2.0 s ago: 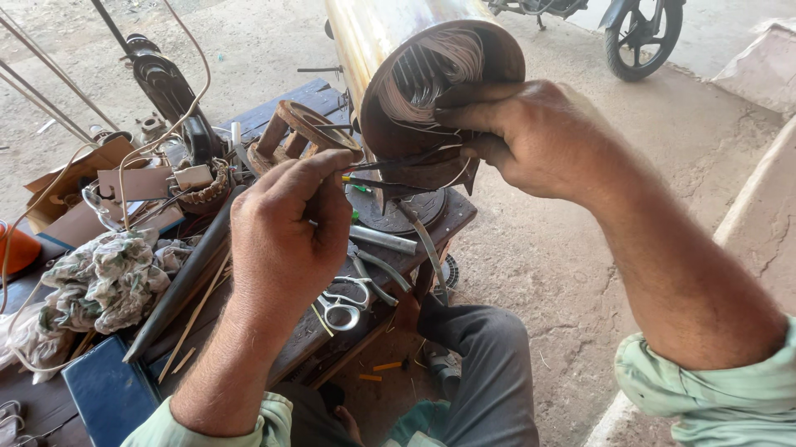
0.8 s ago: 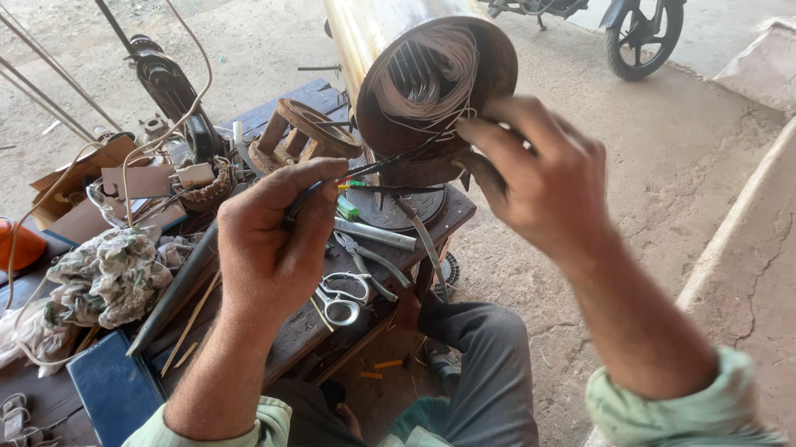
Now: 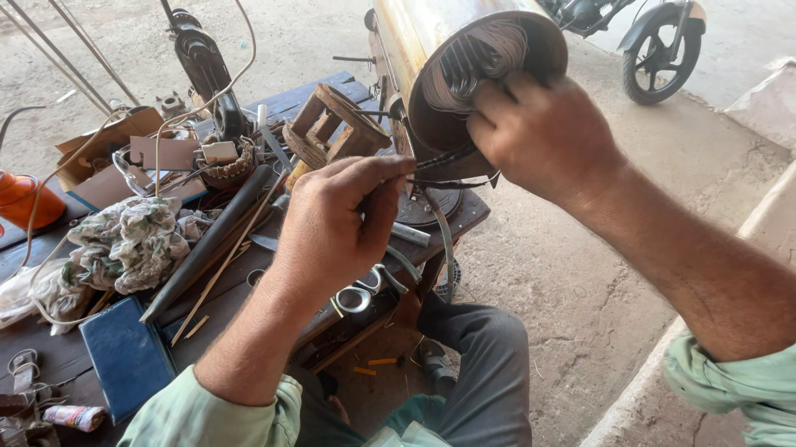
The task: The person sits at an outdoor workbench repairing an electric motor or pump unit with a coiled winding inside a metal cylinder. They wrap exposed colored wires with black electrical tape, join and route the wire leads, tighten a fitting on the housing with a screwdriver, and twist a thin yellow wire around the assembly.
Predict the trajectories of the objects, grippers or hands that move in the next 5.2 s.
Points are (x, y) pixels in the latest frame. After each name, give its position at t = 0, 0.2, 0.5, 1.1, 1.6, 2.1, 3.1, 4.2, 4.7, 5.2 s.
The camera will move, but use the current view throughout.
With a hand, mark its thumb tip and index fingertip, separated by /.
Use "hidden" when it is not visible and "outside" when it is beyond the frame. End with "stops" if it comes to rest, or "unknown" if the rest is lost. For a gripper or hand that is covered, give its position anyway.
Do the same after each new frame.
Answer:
cable with red, yellow and blue taped leads: (413, 175) (409, 179) (422, 197) (422, 160) (416, 151) (420, 148) (430, 147) (431, 144) (436, 142) (437, 142)
small flat metal strip: hidden hidden hidden hidden (565, 172) (533, 112) hidden hidden hidden hidden
left hand: (390, 181)/(407, 162) (392, 185)/(404, 165) (407, 209)/(414, 191) (409, 169)/(412, 153) (404, 153)/(407, 142) (406, 155)/(410, 142) (411, 173)/(417, 149) (416, 170)/(423, 148) (419, 168)/(427, 144) (424, 166)/(430, 145)
right hand: (492, 121)/(490, 119) (510, 128)/(491, 102) (502, 131)/(492, 93) (494, 105)/(498, 109) (523, 154)/(534, 151) (530, 135)/(531, 123) (540, 105)/(534, 106) (527, 109)/(537, 100) (528, 108)/(540, 78) (515, 112)/(523, 79)

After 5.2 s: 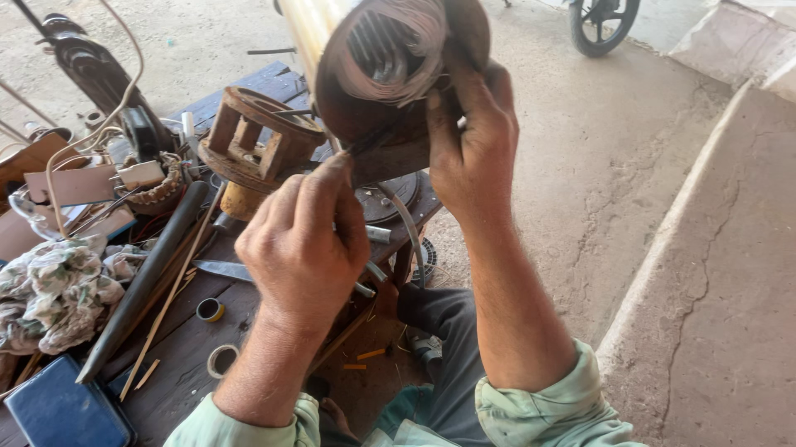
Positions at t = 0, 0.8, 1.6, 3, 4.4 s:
cable with red, yellow and blue taped leads: (352, 151) (333, 162) (339, 154) hidden (351, 114)
left hand: (343, 181)/(344, 158) (324, 195)/(310, 170) (324, 185)/(315, 164) (330, 121)/(320, 87) (339, 108)/(333, 103)
right hand: (444, 99)/(446, 61) (412, 82)/(411, 74) (413, 76)/(414, 70) (407, 91)/(388, 79) (390, 136)/(448, 32)

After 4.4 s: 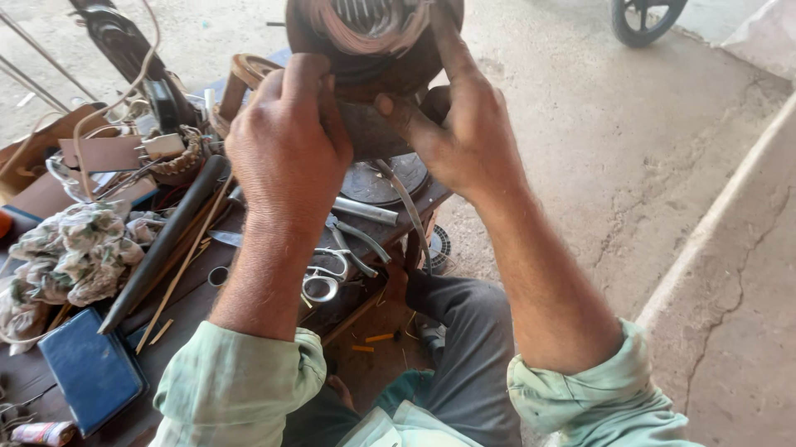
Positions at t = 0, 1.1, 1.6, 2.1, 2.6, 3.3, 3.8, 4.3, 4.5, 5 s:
cable with red, yellow and blue taped leads: (338, 84) (341, 90) (342, 96) (319, 134) stops
green-handled screwdriver with bent tip: hidden hidden hidden (332, 160) (332, 160) (332, 160) (332, 160) (333, 179) (333, 188) (333, 213)
small flat metal strip: hidden hidden hidden hidden (381, 374) (377, 347) (314, 201) hidden hidden hidden
left hand: (324, 77)/(318, 72) (320, 93)/(308, 82) (322, 94)/(297, 51) (136, 280)/(123, 271) (185, 331)/(175, 329) (238, 276)/(217, 264) (241, 259)/(219, 246) (249, 299)/(234, 282) (233, 291)/(218, 277) (222, 275)/(211, 265)
right hand: (374, 108)/(438, 2) (438, 37)/(444, 41) (395, 54)/(383, 51) (421, 295)/(420, 287) (386, 373)/(387, 361) (382, 364)/(382, 350) (312, 207)/(313, 191) (305, 169)/(317, 164) (297, 169)/(307, 163) (314, 219)/(302, 169)

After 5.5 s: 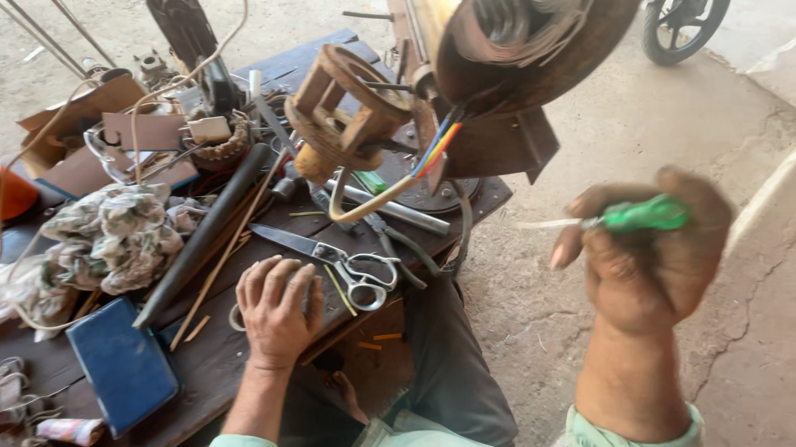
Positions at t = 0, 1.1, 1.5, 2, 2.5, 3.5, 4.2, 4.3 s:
cable with red, yellow and blue taped leads: (438, 145) (441, 123) (436, 115) (446, 126) (436, 197) stops
green-handled screwdriver with bent tip: (637, 217) (607, 48) (580, 36) (621, 92) (612, 105) (601, 174) (561, 187) (558, 200)
metal motor cylinder with coiled winding: (522, 43) (522, 43) (522, 43) (522, 43) (522, 43) (529, 10) stops
left hand: (318, 274)/(310, 261) (451, 132)/(446, 105) (441, 122)/(431, 94) (449, 130)/(440, 104) (445, 52)/(412, 3) (475, 66)/outside (475, 62)/outside (474, 65)/outside
right hand: (607, 238)/(649, 176) (586, 65)/(580, 35) (558, 52)/(546, 39) (575, 90)/(589, 81) (573, 92)/(584, 88) (597, 183)/(633, 161) (541, 184)/(561, 184) (534, 192)/(555, 192)

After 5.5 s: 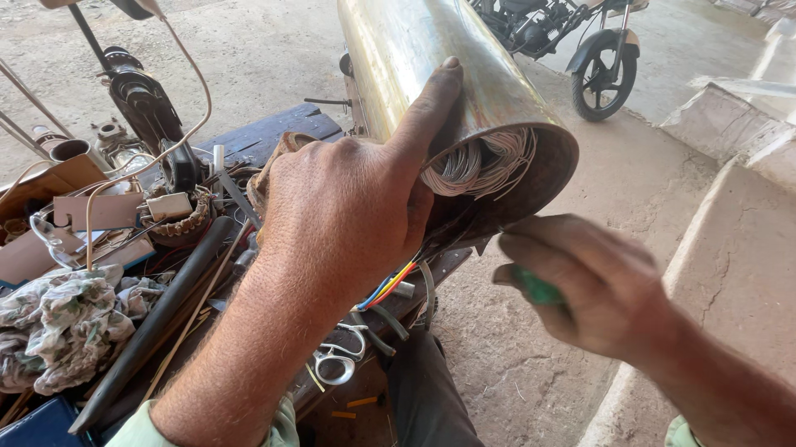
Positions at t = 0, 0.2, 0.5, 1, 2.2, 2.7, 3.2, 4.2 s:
green-handled screwdriver with bent tip: (535, 286) (556, 270) (530, 253) (500, 278) (541, 233) (632, 266) (568, 432) (421, 431)
metal motor cylinder with coiled winding: (454, 106) (455, 106) (456, 109) (457, 100) (450, 99) (446, 108) (457, 139) (457, 139)
left hand: (407, 183)/(440, 59) (409, 179)/(444, 52) (406, 178)/(443, 57) (408, 182)/(441, 56) (408, 191)/(422, 70) (400, 191)/(416, 84) (361, 408)/(369, 340) (350, 388)/(380, 376)
right hand: (495, 277)/(507, 245) (511, 269)/(540, 238) (506, 269)/(541, 259) (486, 282)/(503, 277) (506, 236)/(528, 208) (590, 272)/(597, 256) (532, 419)/(563, 411) (431, 426)/(428, 409)

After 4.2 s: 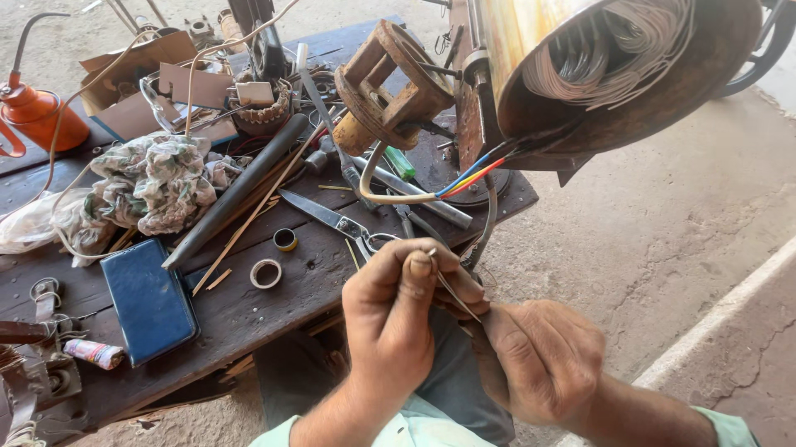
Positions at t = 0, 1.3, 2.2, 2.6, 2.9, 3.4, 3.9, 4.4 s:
cable with red, yellow and blue taped leads: (471, 175) (471, 175) (495, 139) (501, 142) (498, 149) (500, 146) (503, 147) (504, 155)
green-handled screwdriver with bent tip: (478, 319) (488, 321) (761, 164) (675, 138) (627, 161) (638, 163) (599, 189) (570, 190)
left hand: (423, 260)/(450, 260) (490, 285)/(471, 215) (487, 143)/(482, 135) (489, 149)/(486, 136) (484, 160)/(481, 142) (494, 149)/(489, 134) (498, 150)/(494, 134) (504, 160)/(502, 146)
right hand: (487, 319)/(490, 300) (487, 345)/(491, 327) (733, 183)/(758, 141) (653, 146)/(675, 120) (619, 175)/(646, 170) (635, 173)/(653, 172) (579, 210)/(599, 202) (560, 210)/(568, 200)

